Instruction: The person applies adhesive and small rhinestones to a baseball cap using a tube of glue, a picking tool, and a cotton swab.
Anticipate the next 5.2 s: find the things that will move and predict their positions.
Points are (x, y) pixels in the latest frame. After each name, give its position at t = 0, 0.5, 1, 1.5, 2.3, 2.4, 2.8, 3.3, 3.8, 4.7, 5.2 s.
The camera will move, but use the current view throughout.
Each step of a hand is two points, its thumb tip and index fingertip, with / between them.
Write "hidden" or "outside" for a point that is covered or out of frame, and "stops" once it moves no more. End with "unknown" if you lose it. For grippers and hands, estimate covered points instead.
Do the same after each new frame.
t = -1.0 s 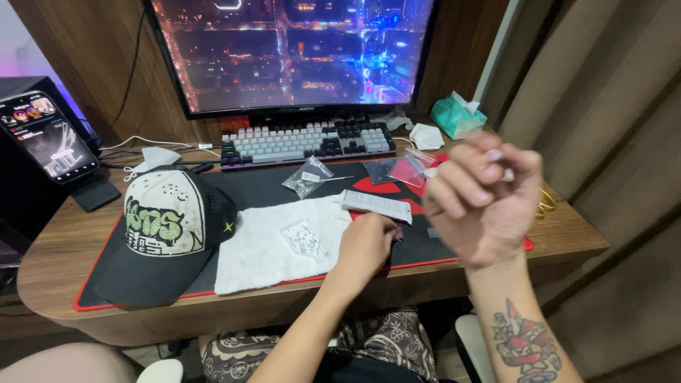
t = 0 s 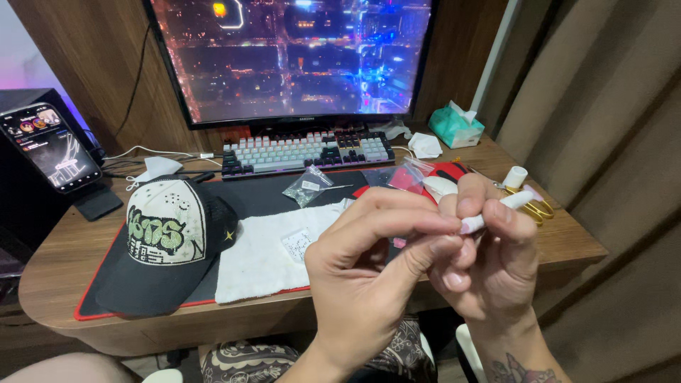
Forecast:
black and white baseball cap: (165, 245) (165, 245) (165, 245) (165, 245) (165, 245) (165, 245) (165, 245) (165, 245) (165, 245) (166, 231) (171, 148)
white rhinestone picker pen: (498, 211) (479, 213) (471, 219) (464, 197) (459, 237) (468, 246) (472, 262) (470, 275) (452, 201) (331, 198) (315, 195)
left hand: (453, 238)/(446, 227) (447, 237)/(444, 234) (447, 236)/(446, 232) (349, 221)/(382, 255) (396, 277)/(390, 254) (399, 281)/(398, 263) (401, 297)/(398, 278) (407, 305)/(396, 289) (262, 270)/(292, 286) (139, 261)/(134, 247) (167, 171)/(166, 156)
right hand: (489, 209)/(470, 219) (483, 199)/(451, 226) (489, 191)/(452, 234) (483, 171)/(443, 206) (460, 226)/(428, 250) (468, 236)/(432, 257) (469, 257)/(426, 266) (464, 277)/(434, 275) (408, 180)/(408, 174) (312, 216)/(311, 219) (303, 225)/(304, 223)

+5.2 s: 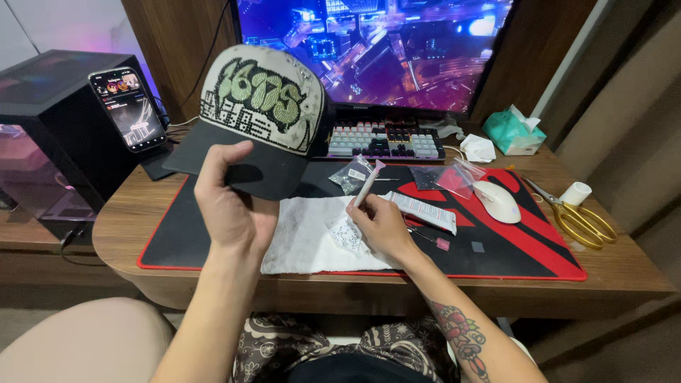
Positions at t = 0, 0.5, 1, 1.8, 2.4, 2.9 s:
black and white baseball cap: (253, 122) (246, 132) (255, 137) (264, 143) (352, 198) (399, 230)
white rhinestone picker pen: (366, 186) (360, 190) (358, 192) (380, 179) (562, 159) outside
left hand: (248, 144)/(247, 130) (248, 171)/(249, 158) (254, 175)/(259, 162) (264, 181)/(266, 170) (341, 257)/(339, 208) (317, 299)/(334, 236)
right hand: (350, 214)/(351, 212) (344, 217)/(345, 215) (343, 220)/(342, 218) (356, 197)/(354, 197) (500, 168)/(487, 167) (597, 193)/(591, 195)

